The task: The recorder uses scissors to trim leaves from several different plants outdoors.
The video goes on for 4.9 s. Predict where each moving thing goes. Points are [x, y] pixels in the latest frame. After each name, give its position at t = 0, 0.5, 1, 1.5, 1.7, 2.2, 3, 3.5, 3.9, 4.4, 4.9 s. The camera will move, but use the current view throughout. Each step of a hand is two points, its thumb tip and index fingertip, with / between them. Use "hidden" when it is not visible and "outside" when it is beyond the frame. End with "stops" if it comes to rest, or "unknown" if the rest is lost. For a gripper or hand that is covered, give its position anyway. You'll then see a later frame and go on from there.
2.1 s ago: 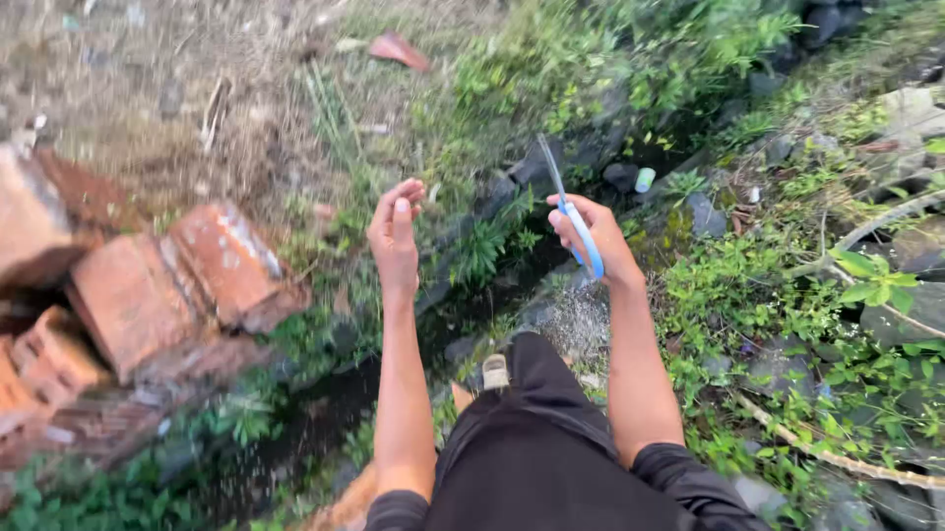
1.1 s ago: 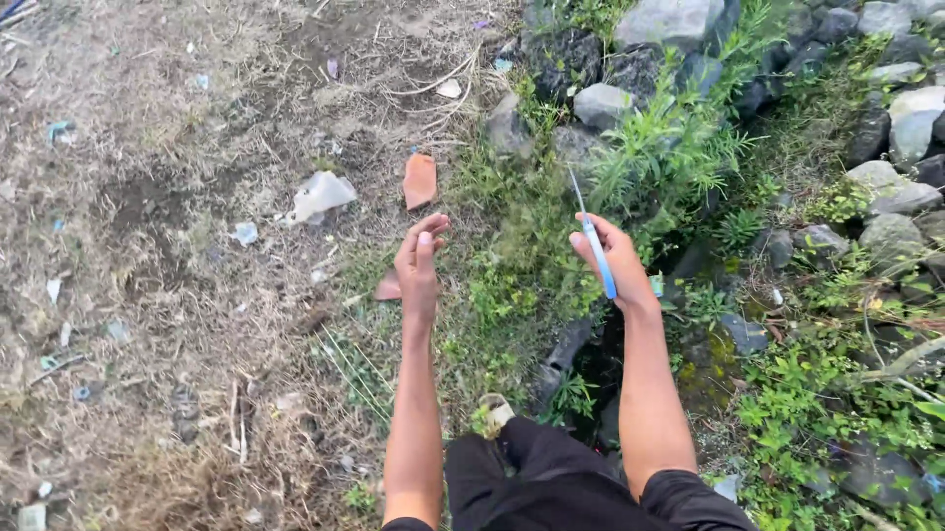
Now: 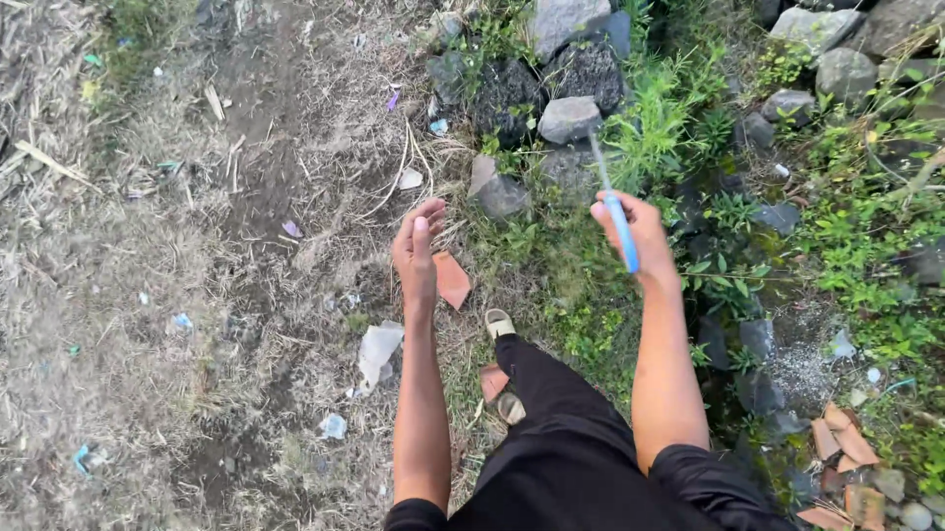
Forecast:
blue-handled scissors: [613, 204] [601, 86] [606, 119] [703, 117] [712, 129] [699, 118] [706, 89] [717, 72] [711, 85] [697, 89] [693, 102]
left hand: [419, 219]/[435, 201] [399, 60]/[415, 50] [448, 10]/[468, 9] outside outside/[640, 6] outside [679, 18]/[686, 27] [682, 37]/[688, 45] [690, 35]/[697, 41] [684, 43]/[690, 52] [697, 57]/[702, 52]
right hand: [593, 210]/[594, 198] [581, 87]/[582, 93] [588, 115]/[593, 115] [685, 111]/[684, 115] [695, 121]/[699, 125] [683, 104]/[693, 118] [692, 80]/[721, 91] [707, 65]/[714, 82] [694, 76]/[716, 90] [686, 81]/[700, 94] [683, 89]/[688, 108]

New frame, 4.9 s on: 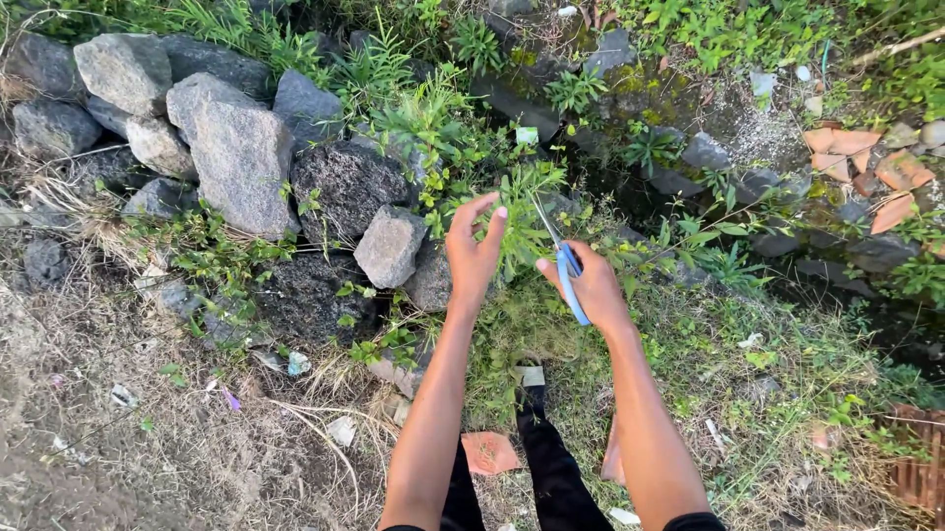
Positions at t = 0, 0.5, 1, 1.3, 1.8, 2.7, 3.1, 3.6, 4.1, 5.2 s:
blue-handled scissors: [561, 254] [553, 243] [542, 254] [545, 263] [537, 259] [544, 280] [543, 259] [539, 306] [523, 299] [511, 307]
left hand: [503, 211]/[496, 194] [500, 209]/[500, 201] [496, 221]/[495, 212] [487, 216]/[484, 206] [492, 200]/[490, 190] [495, 215]/[492, 204] [491, 228]/[493, 217] [478, 261]/[471, 245] [477, 268]/[477, 260] [465, 272]/[462, 261]
right hand: [538, 263]/[557, 253] [530, 252]/[542, 248] [526, 262]/[528, 266] [529, 268]/[530, 271] [521, 261]/[529, 281] [526, 287]/[533, 284] [522, 262]/[529, 269] [520, 317]/[528, 304] [498, 318]/[524, 293] [493, 315]/[502, 319]

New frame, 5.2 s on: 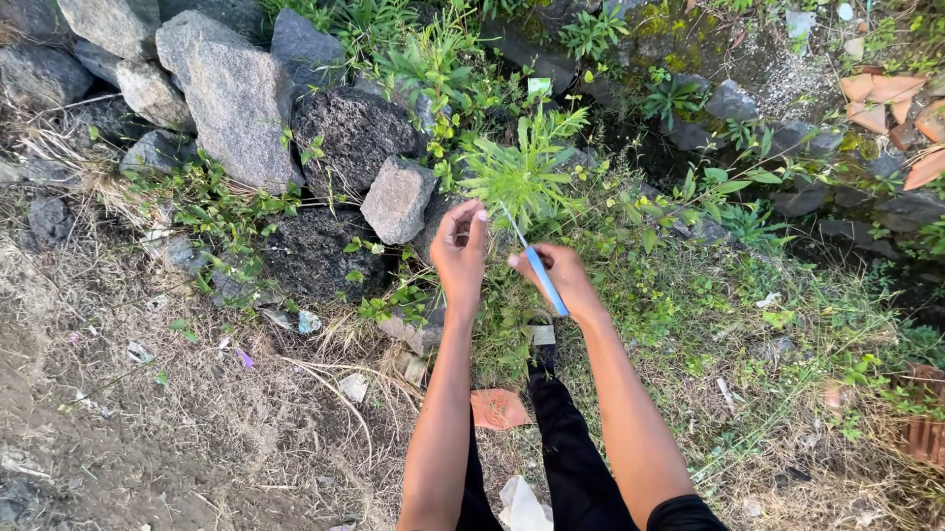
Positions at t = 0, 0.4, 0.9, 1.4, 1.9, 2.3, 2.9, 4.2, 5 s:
blue-handled scissors: [530, 254] [568, 261] [604, 256] [604, 251] [602, 262] [606, 259] [635, 289] outside outside
left hand: [482, 215]/[478, 203] [490, 223]/[499, 215] [546, 219]/[552, 212] [553, 217]/[559, 209] [560, 221]/[565, 215] [546, 226]/[552, 219] [507, 281]/[518, 263] outside outside
right hand: [511, 262]/[520, 267] [547, 272]/[553, 269] [578, 263]/[599, 262] [581, 256]/[598, 259] [579, 268]/[594, 269] [582, 260]/[592, 269] [616, 303]/[611, 293] outside outside

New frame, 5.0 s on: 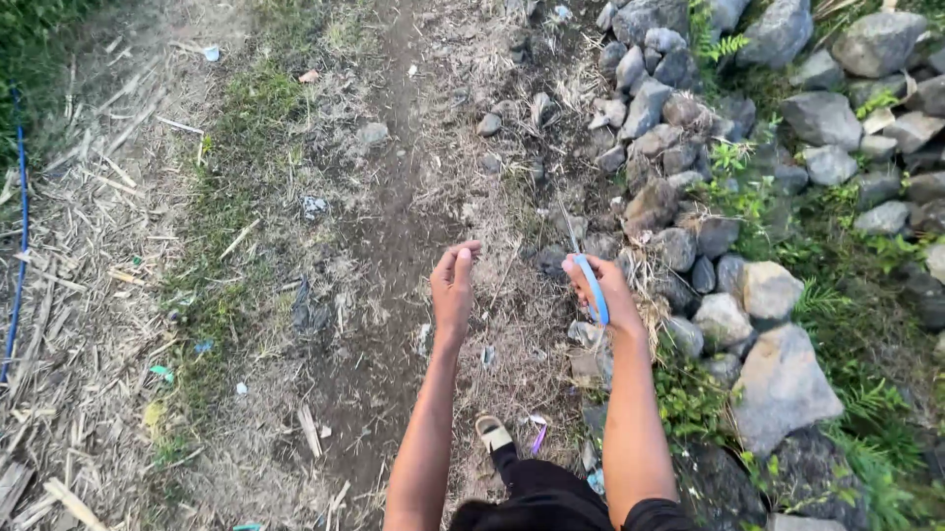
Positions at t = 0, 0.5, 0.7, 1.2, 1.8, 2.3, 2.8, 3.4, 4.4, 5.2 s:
blue-handled scissors: [582, 261] [484, 122] [453, 62] outside outside outside outside outside outside outside
left hand: [465, 251]/[479, 245] [367, 108]/[382, 108] [337, 38]/[351, 39] outside outside outside outside outside outside outside
right hand: [566, 263]/[563, 265] [471, 123]/[474, 128] [440, 62]/[445, 70] outside outside outside outside outside outside outside

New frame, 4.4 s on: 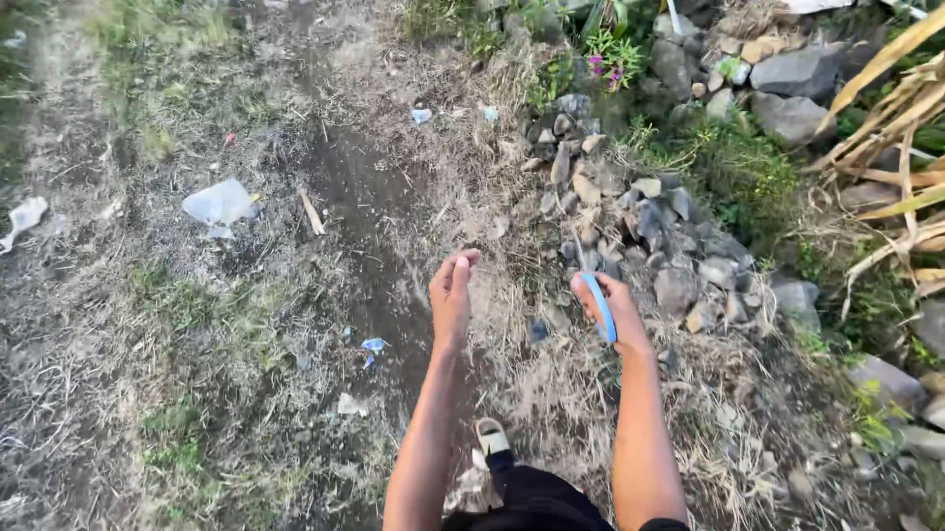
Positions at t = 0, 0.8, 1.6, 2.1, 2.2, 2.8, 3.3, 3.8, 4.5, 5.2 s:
blue-handled scissors: [589, 279] [437, 40] outside outside outside outside outside outside outside outside
left hand: [462, 260]/[477, 253] [334, 5]/[348, 7] outside outside outside outside outside outside outside outside
right hand: [575, 282]/[572, 282] [425, 41]/[430, 52] outside outside outside outside outside outside outside outside

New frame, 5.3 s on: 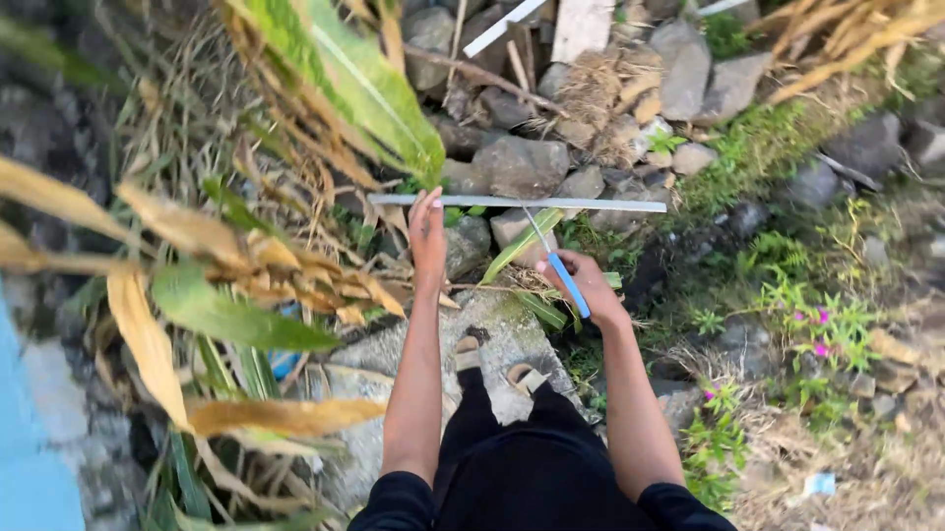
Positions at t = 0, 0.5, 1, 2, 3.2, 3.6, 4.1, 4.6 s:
blue-handled scissors: [554, 258] [572, 276] [654, 294] [674, 291] [642, 295] [633, 294] [643, 289] [625, 293]
long green speckled corn leaf: [369, 86] [381, 89] [387, 88] [390, 92] [387, 91] [385, 95] [382, 97] [385, 114]
left hand: [436, 202]/[438, 190] [475, 192]/[456, 162] [578, 203]/[563, 164] [616, 208]/[596, 162] [601, 215]/[594, 173] [594, 218]/[587, 178] [593, 219]/[586, 181] [601, 218]/[590, 176]
right hand: [538, 267]/[539, 263] [557, 278]/[555, 278] [638, 297]/[634, 290] [659, 293]/[651, 290] [623, 302]/[624, 290] [616, 301]/[615, 289] [623, 294]/[621, 287] [611, 294]/[604, 283]

